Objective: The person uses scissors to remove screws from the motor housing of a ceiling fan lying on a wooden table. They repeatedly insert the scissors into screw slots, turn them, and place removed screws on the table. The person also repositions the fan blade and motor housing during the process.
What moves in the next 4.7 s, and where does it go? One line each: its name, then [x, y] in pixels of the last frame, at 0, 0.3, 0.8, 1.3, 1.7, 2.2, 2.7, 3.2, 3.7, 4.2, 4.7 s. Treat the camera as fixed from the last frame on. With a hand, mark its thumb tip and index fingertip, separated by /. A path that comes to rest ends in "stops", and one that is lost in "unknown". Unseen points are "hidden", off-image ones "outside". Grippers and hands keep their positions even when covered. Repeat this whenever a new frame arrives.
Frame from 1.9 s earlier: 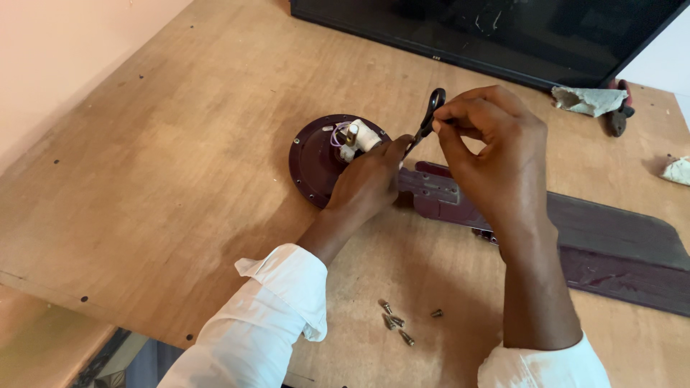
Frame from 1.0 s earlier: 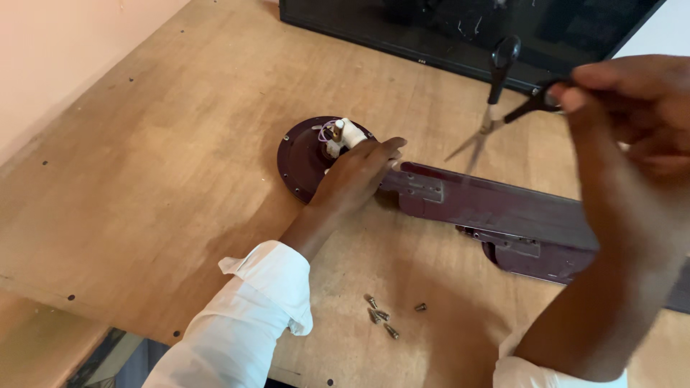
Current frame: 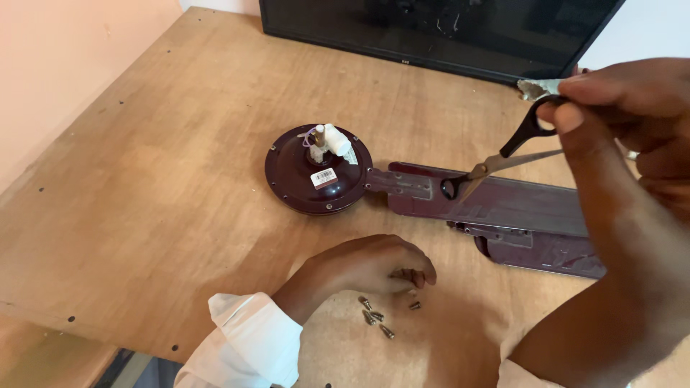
black-handled scissors: [482, 169] [467, 181] [466, 192] [472, 192] [476, 190] [479, 194] [460, 193] [433, 220] [471, 288] [433, 273] [414, 311]
round maroon fan motor housing: [318, 169] [318, 169] [318, 169] [318, 169] [318, 169] [318, 169] [318, 169] [318, 169] [313, 183] [313, 173] [317, 175]
maroon fan blade: [517, 206] [517, 206] [517, 206] [519, 206] [538, 211] [553, 228] stops
small metal screw: [413, 290] [409, 261] [409, 299] [408, 340] stops
left hand: [409, 289]/[425, 283] [404, 265]/[419, 257] [399, 282]/[408, 280] [402, 217]/[389, 214] [429, 251]/[423, 221] [421, 247]/[409, 244] [421, 252]/[417, 235] [405, 222]/[406, 215] [346, 175]/[348, 161] [348, 181]/[348, 167] [316, 166]/[303, 137]
right hand: [578, 118]/[582, 102] [544, 119]/[555, 107] [534, 126]/[547, 117] [542, 120]/[556, 115] [554, 121]/[563, 112] [549, 127]/[562, 118] [527, 118]/[545, 103] [479, 148]/[478, 131] [506, 230]/[500, 222] [477, 229]/[470, 222] [477, 239]/[471, 226]

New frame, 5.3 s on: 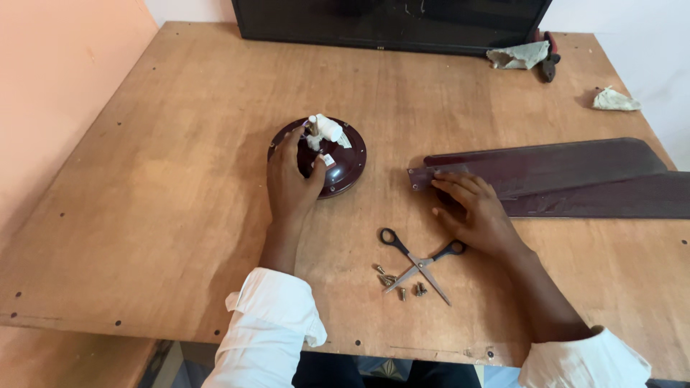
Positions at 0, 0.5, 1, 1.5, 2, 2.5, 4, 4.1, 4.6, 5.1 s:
maroon fan blade: [542, 169] [538, 166] [530, 171] [493, 169] [488, 164] [494, 162] [490, 166] stops
left hand: [320, 158]/[300, 126] [319, 154]/[298, 133] [328, 159]/[290, 122] [332, 164]/[294, 129] [338, 165]/[297, 130] stops
right hand: [438, 211]/[436, 181] [442, 205]/[435, 181] [437, 201]/[425, 179] [411, 187]/[391, 168] [388, 185]/[381, 169] stops

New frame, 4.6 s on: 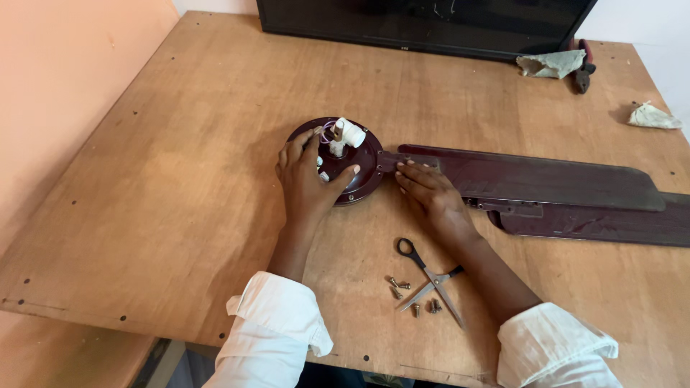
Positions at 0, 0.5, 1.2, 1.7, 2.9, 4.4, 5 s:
left hand: [355, 172]/[320, 134] [354, 172]/[322, 132] [354, 171]/[320, 132] [355, 170]/[319, 132] [356, 168]/[316, 133] [385, 200]/[384, 172] [392, 210]/[390, 174]

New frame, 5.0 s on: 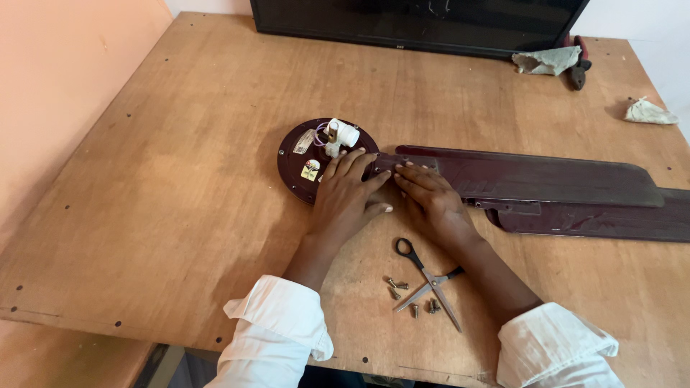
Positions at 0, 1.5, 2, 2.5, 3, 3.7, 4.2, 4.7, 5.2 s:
small metal screw: [402, 286] [402, 287] [408, 217] [383, 151] [384, 150] hidden hidden hidden hidden
left hand: [389, 210]/[386, 174] [380, 202]/[385, 176] stops
right hand: [402, 196]/[396, 175] [409, 295]/[400, 286] [418, 222]/[410, 212] [391, 152]/[382, 142] [391, 153]/[385, 143] [384, 153]/[380, 146] [383, 151]/[380, 144] [384, 153]/[381, 148] [378, 151]/[385, 151]

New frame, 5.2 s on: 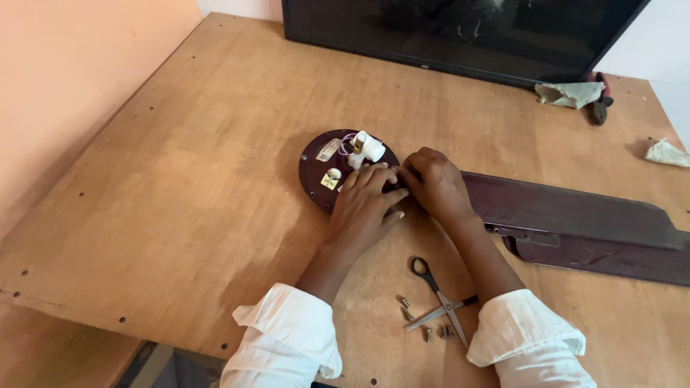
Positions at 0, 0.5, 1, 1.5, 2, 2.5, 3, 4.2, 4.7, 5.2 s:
black-handled scissors: [447, 307] [447, 307] [447, 307] [447, 307] [451, 308] [478, 238] [417, 194] [480, 193] stops
left hand: [400, 216]/[405, 193] [400, 215]/[404, 194] [400, 214]/[405, 194] [399, 214]/[405, 192] [399, 212]/[403, 190] [407, 198]/[416, 170] [419, 196]/[426, 182] [399, 189]/[409, 162] [395, 180]/[410, 159] [405, 181]/[399, 155]
right hand: [400, 168]/[407, 168] [404, 173]/[403, 168] [406, 171]/[410, 156] [483, 305]/[465, 282] [479, 301]/[470, 289] [480, 242]/[475, 233] [436, 215]/[430, 209] [513, 203]/[508, 192] stops

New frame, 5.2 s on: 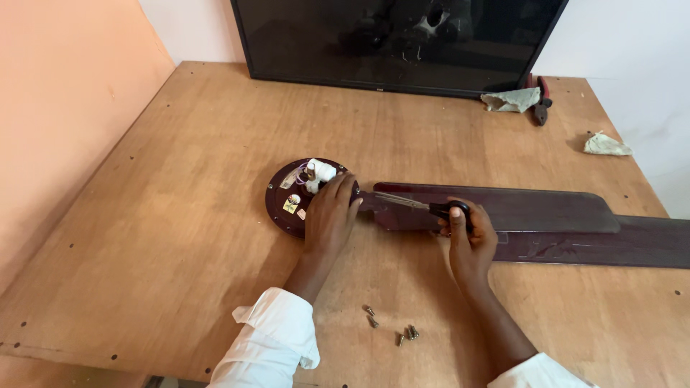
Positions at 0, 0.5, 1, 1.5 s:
black-handled scissors: [419, 205] [420, 207] [413, 211] [379, 181]
right hand: [454, 210]/[450, 202] [454, 210]/[448, 201] [445, 213]/[442, 202] [399, 168]/[399, 153]

